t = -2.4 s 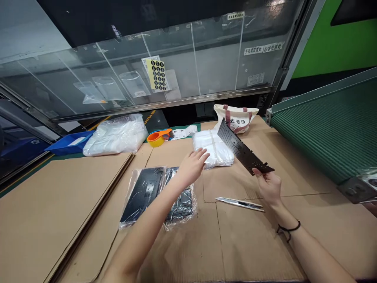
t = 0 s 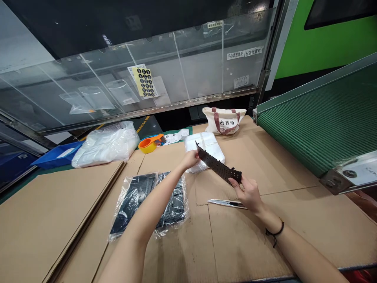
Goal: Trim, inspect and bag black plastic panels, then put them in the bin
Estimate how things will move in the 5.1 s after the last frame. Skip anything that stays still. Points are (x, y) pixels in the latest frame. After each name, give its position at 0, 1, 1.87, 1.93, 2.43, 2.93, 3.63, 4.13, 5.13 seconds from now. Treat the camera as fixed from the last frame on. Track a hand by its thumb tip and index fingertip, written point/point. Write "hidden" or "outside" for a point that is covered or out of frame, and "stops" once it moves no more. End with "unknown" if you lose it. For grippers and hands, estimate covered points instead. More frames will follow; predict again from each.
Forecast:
black perforated plastic panel: (218, 165) (215, 197) (219, 212) (222, 208) (208, 209) (206, 195) (202, 188) (210, 182) (195, 210)
clear plastic bag: (200, 153) hidden (192, 170) (196, 170) (191, 184) (203, 193) (204, 191) (211, 185) (197, 213)
right hand: (230, 179)/(230, 181) (240, 187)/(234, 190) (231, 234)/(233, 224) (229, 233)/(231, 224) (216, 229)/(217, 221) (212, 224)/(216, 222) (213, 219)/(217, 200) (218, 215)/(219, 210) (219, 239)/(212, 214)

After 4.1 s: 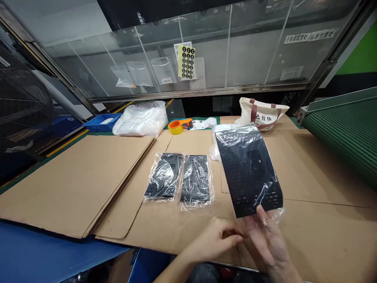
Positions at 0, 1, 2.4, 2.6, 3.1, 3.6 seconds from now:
black perforated plastic panel: (249, 171) (232, 193) (194, 173) (194, 177) stops
clear plastic bag: (249, 174) (233, 196) (195, 177) (195, 181) stops
left hand: (245, 235)/(247, 234) (212, 181)/(209, 167) (191, 159)/(188, 153) (192, 163)/(190, 154) (205, 167)/(201, 157) (207, 172)/(201, 160)
right hand: (258, 203)/(253, 199) (253, 225)/(241, 202) (231, 227)/(228, 232) stops

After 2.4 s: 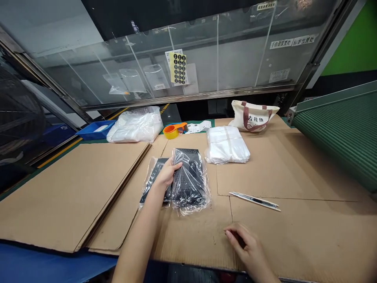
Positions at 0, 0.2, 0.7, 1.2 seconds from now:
left hand: (185, 163)/(183, 157) (187, 167)/(185, 159) (200, 171)/(196, 161) (202, 176)/(197, 163)

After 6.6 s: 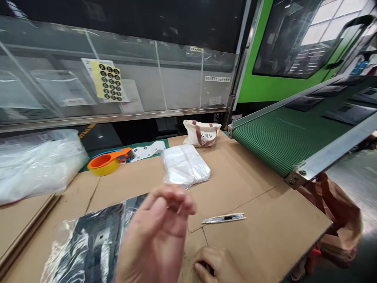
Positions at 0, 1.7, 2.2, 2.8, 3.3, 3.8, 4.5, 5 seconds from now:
left hand: (161, 198)/(162, 195) (233, 223)/(234, 231) (225, 224)/(232, 229) (223, 211)/(235, 212) (223, 208)/(233, 220) (222, 211)/(230, 211) (212, 204)/(218, 207) (220, 206)/(217, 219)

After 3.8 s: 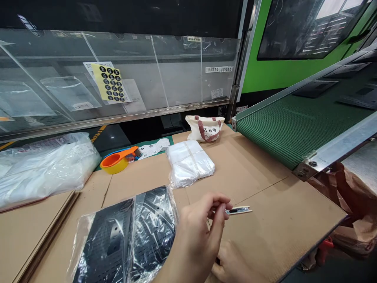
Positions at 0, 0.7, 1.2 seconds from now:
left hand: (223, 206)/(232, 206) (212, 200)/(218, 203) (219, 202)/(216, 215)

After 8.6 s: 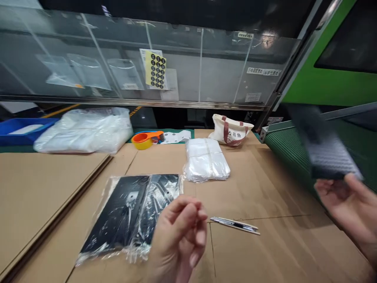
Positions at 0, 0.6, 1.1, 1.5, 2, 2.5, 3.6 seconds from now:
black perforated plastic panel: (321, 141) (259, 188) (263, 189) (259, 191) (259, 191) (259, 191) (248, 193)
left hand: (187, 211)/(194, 210) (211, 282)/outside outside (214, 282)/outside (220, 257)/(214, 255) (210, 239)/(217, 242) (209, 239)/(219, 232)
right hand: (339, 171)/(337, 170) (277, 219)/(276, 219) (281, 222)/(278, 222) (279, 223)/(277, 224) (280, 223)/(277, 224) (279, 222)/(278, 224) (270, 228)/(264, 225)

